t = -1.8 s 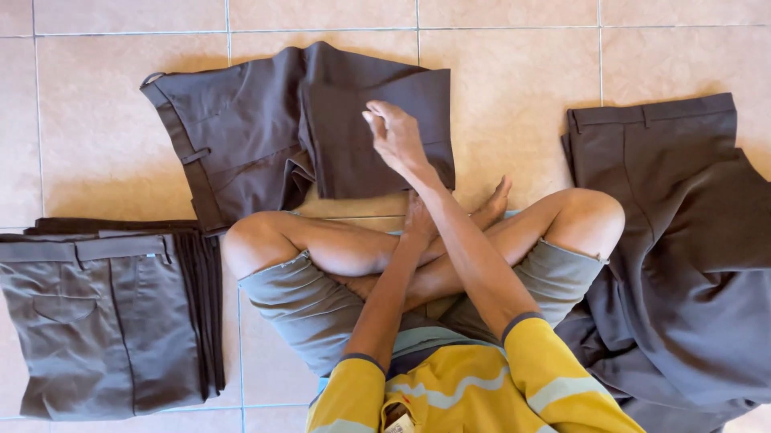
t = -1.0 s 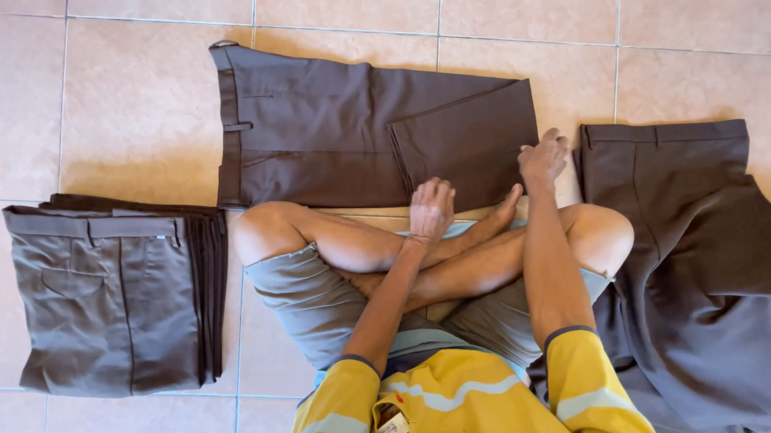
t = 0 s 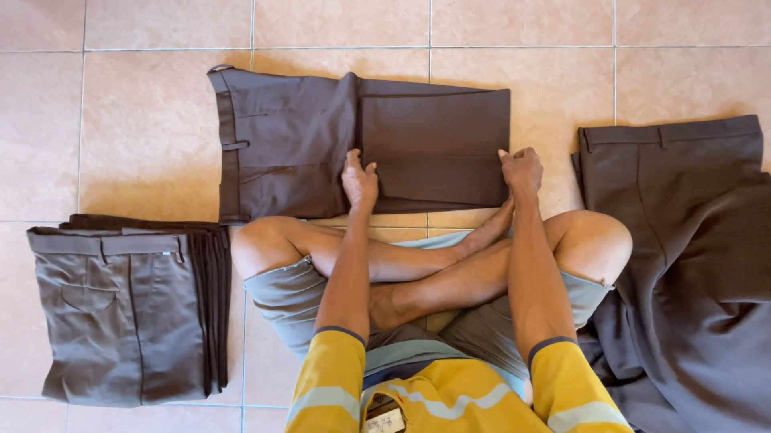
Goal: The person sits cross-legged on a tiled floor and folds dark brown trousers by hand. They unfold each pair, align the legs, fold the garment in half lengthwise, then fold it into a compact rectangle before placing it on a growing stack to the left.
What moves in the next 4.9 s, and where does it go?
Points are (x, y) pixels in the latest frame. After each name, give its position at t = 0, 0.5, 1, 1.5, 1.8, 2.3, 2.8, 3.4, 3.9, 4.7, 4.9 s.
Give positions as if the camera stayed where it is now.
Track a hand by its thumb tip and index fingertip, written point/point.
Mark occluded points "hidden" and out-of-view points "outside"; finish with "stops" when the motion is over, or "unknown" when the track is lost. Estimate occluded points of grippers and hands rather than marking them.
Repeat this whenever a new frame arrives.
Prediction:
dark brown trousers: (361, 144) (364, 147) (365, 145) (386, 147) (328, 141) (374, 132) (399, 130) (395, 135) (361, 120) (403, 130) (419, 125)
left hand: (372, 164)/(359, 151) (377, 169)/(371, 163) (375, 173)/(371, 168) (400, 177)/(414, 175) (411, 190)/(409, 184) (416, 195)/(424, 204) (333, 163)/(324, 168) (342, 168)/(327, 174) (318, 97)/(308, 95) (426, 205)/(423, 195) (367, 171)/(363, 162)
right hand: (502, 152)/(517, 158) (508, 151)/(529, 156) (515, 144)/(525, 142) (456, 76)/(469, 78) (336, 127)/(341, 125) (451, 152)/(463, 151) (474, 147)/(472, 158) (434, 154)/(454, 131) (426, 164)/(441, 147) (435, 173)/(449, 166) (471, 159)/(491, 154)

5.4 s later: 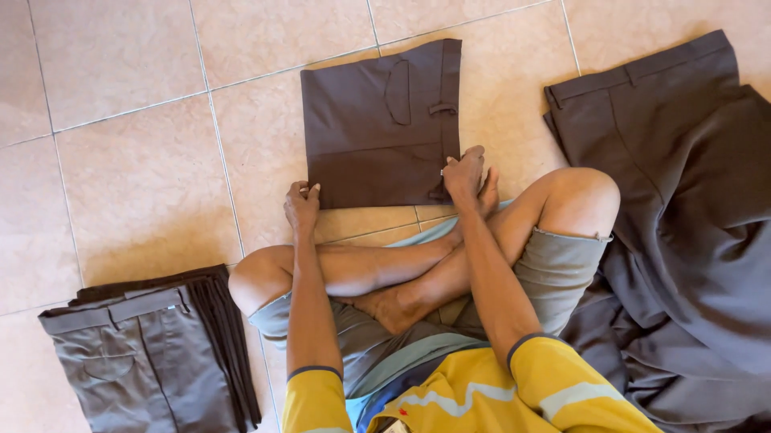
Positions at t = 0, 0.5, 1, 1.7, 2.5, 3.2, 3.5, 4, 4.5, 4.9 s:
dark brown trousers: (382, 126) (387, 126) (386, 128) (382, 124) (382, 124) (341, 149) stops
left hand: (316, 186)/(308, 185) (339, 192)/(334, 193) (350, 194)/(347, 199) (304, 182)/(306, 188) (344, 195)/(338, 196) (326, 177)/(304, 167) (342, 174)/(308, 162) (344, 173)/(312, 162) (345, 170)/(303, 156) (316, 162)/(274, 157)
right hand: (450, 160)/(466, 157) (420, 173)/(445, 149) (414, 169)/(426, 141) (424, 223)/(413, 209) (401, 214)/(399, 211) (421, 189)/(437, 185) (409, 168)/(425, 167) (343, 187)/(342, 152) (379, 163)/(392, 130) (380, 162)/(393, 131)

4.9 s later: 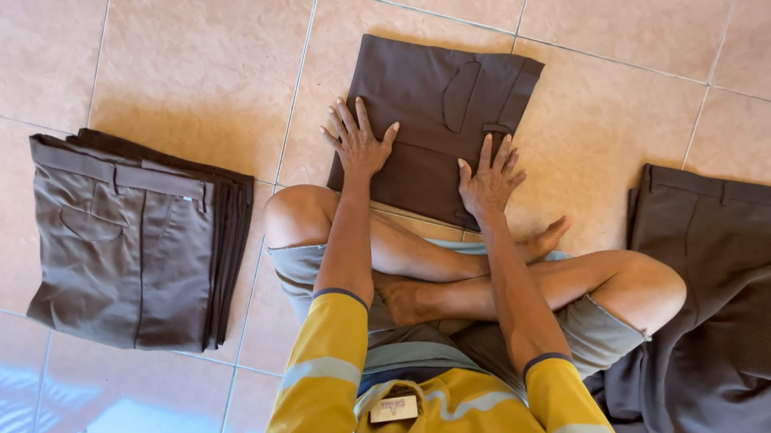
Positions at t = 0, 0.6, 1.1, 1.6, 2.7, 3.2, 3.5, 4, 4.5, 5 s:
dark brown trousers: (434, 130) (433, 136) (452, 139) (446, 136) (452, 141) stops
left hand: (400, 127)/(359, 100) (358, 131)/(343, 130) (404, 156)/(386, 124) (391, 156)/(373, 125) (406, 163)/(409, 136) (395, 152)/(402, 140) (385, 143)/(377, 127) (389, 146)/(370, 128) (389, 147)/(370, 127) (389, 143)/(360, 128)
right hand: (461, 158)/(489, 134) (485, 170)/(504, 171) (487, 168)/(513, 148) (500, 167)/(519, 173) (484, 161)/(498, 142) (496, 163)/(526, 166) (495, 161)/(526, 166) (490, 161)/(520, 166) stops

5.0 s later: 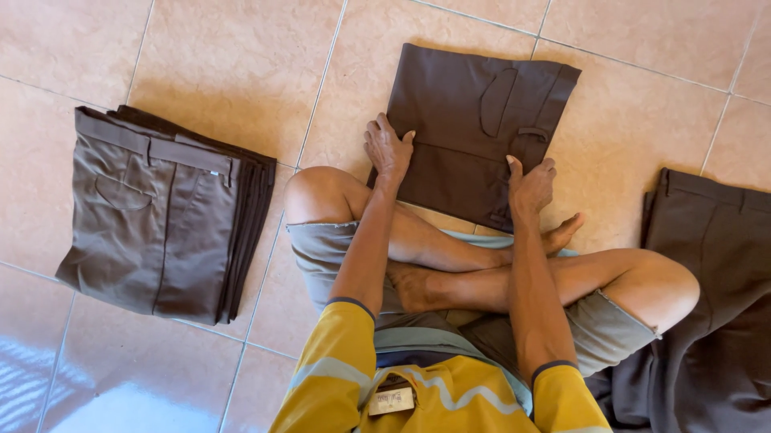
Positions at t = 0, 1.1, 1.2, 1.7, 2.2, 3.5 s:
dark brown trousers: (475, 135) (468, 134) (468, 133) (470, 136) (475, 136) (70, 225)
left hand: (411, 135)/(383, 118) (409, 136)/(393, 114) (407, 136)/(393, 114) (406, 135)/(381, 124) (408, 135)/(386, 127) outside
right hand: (507, 155)/(542, 166) (498, 156)/(522, 142) (506, 157)/(528, 144) (508, 161)/(544, 161) (516, 157)/(545, 160) (131, 121)/(139, 100)

